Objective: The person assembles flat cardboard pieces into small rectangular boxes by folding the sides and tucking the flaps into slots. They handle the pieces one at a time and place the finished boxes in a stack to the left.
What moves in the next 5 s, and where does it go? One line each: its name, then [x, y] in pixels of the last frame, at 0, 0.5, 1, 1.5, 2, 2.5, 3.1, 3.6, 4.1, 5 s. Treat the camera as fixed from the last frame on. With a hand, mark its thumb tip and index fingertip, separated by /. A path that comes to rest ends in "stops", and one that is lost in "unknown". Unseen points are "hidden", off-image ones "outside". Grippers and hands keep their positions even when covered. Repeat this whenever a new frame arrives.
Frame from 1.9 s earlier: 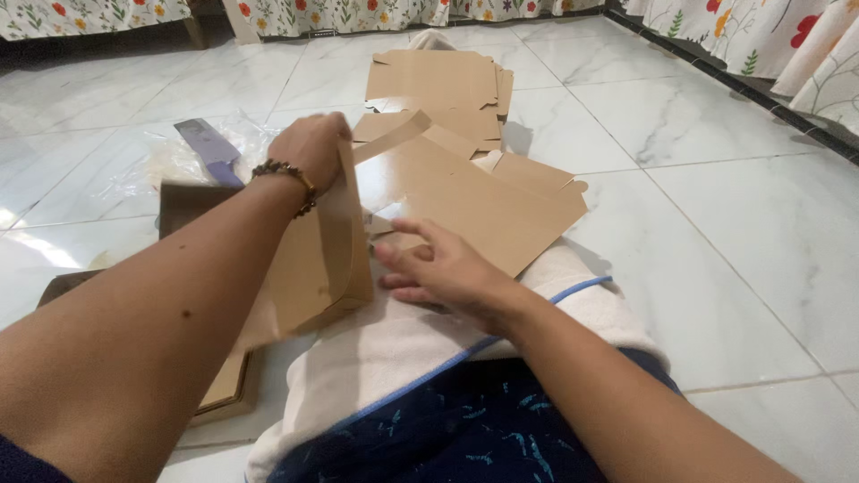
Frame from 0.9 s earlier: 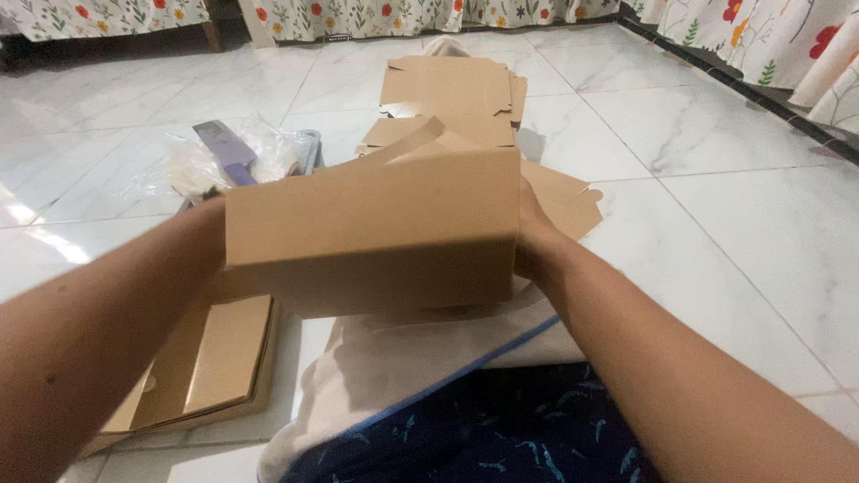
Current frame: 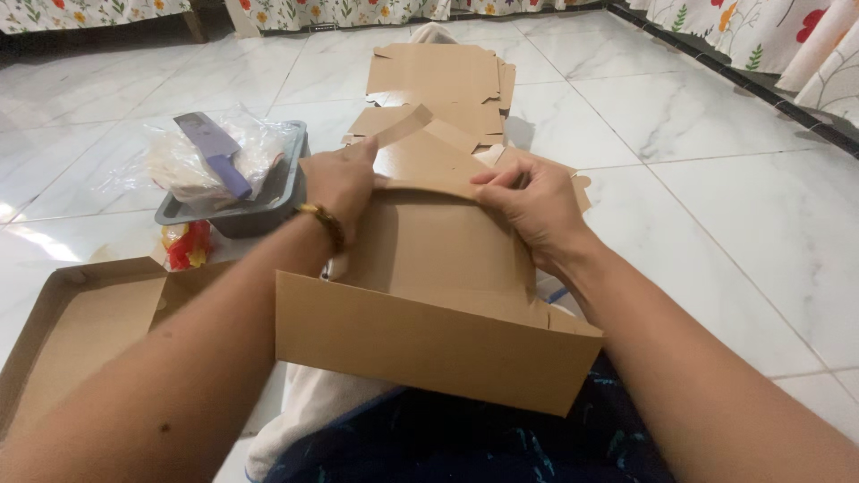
brown cardboard clamshell box: [432, 282] [440, 196] [392, 168] [378, 162] [450, 222] [434, 231] [432, 248] [402, 212] [147, 270] [142, 325]
left hand: [365, 140]/[364, 174] [343, 164]/[378, 189] [283, 157]/[353, 144] [312, 161]/[370, 145] [360, 138]/[364, 107] [379, 161]/[380, 155] [381, 173]/[385, 168] [324, 163]/[315, 165] [113, 330]/[100, 338] [167, 360]/[71, 357]
right hand: [477, 193]/[497, 191] [570, 149]/[565, 164] [543, 153]/[524, 149] [431, 194]/[441, 191] [511, 166]/[486, 166] [457, 160]/[458, 168] [467, 186]/[469, 197] [468, 155]/[446, 153] [394, 256]/[400, 224] [395, 271]/[397, 243]

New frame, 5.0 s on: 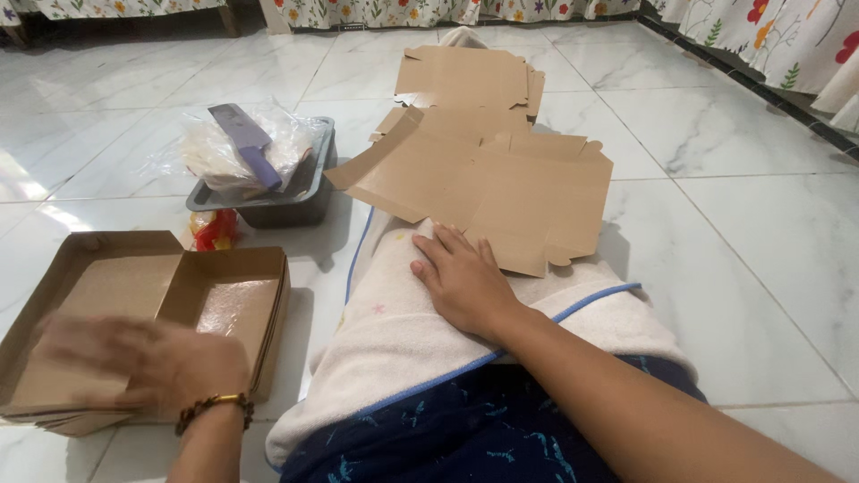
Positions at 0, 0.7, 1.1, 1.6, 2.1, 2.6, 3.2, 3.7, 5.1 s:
brown cardboard clamshell box: [168, 302] [217, 278] [219, 270] stops
flat die-cut cardboard box blank: [481, 185] [481, 185] [486, 181] [491, 186] [494, 218] [445, 165] [446, 139] [482, 116] [484, 99]
stack of nested cardboard boxes: [101, 420] [169, 353] stops
left hand: [188, 338]/[100, 328] [334, 284]/[330, 260] [404, 219]/[369, 178] [464, 222]/[479, 200] [424, 239]/[428, 238] [494, 175]/[501, 186] [504, 181]/[510, 191] [486, 154]/[486, 170] [493, 190]/[482, 171]
right hand: [417, 264]/[419, 237] [463, 261]/[447, 231] [515, 257]/[504, 240] [592, 198]/[615, 169] [584, 212]/[586, 179] [546, 223]/[523, 175] [517, 191]/[524, 189] [524, 213]/[494, 185] [495, 196]/[514, 201]

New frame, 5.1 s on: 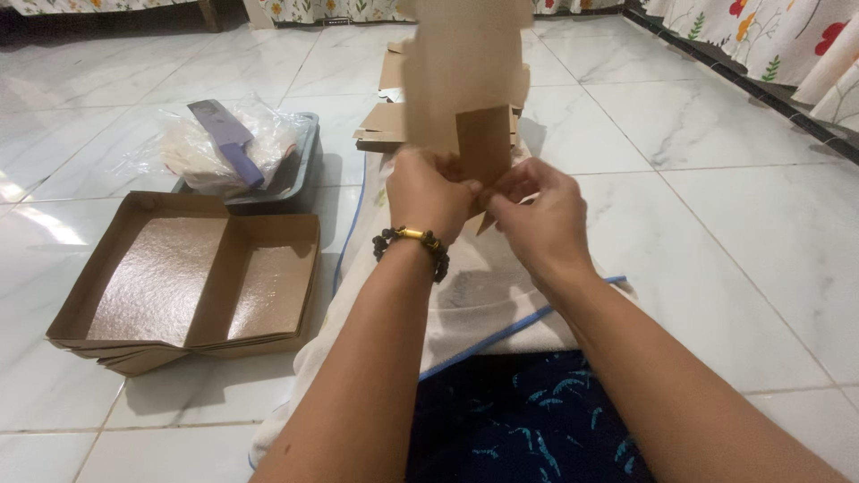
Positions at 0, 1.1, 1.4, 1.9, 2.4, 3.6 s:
flat die-cut cardboard box blank: [463, 94] [439, 84] [453, 82] [471, 68] [512, 128] [467, 103]
left hand: [477, 185]/[465, 167] [465, 146]/[462, 158] [487, 156]/[478, 172] [457, 107]/[453, 83] [471, 190]/[472, 187] [472, 170]/[469, 167]
right hand: [478, 191]/[497, 195] [509, 137]/[482, 207] [519, 159]/[491, 200] [509, 151]/[501, 210] [540, 157]/[523, 162] [564, 127]/[533, 133]

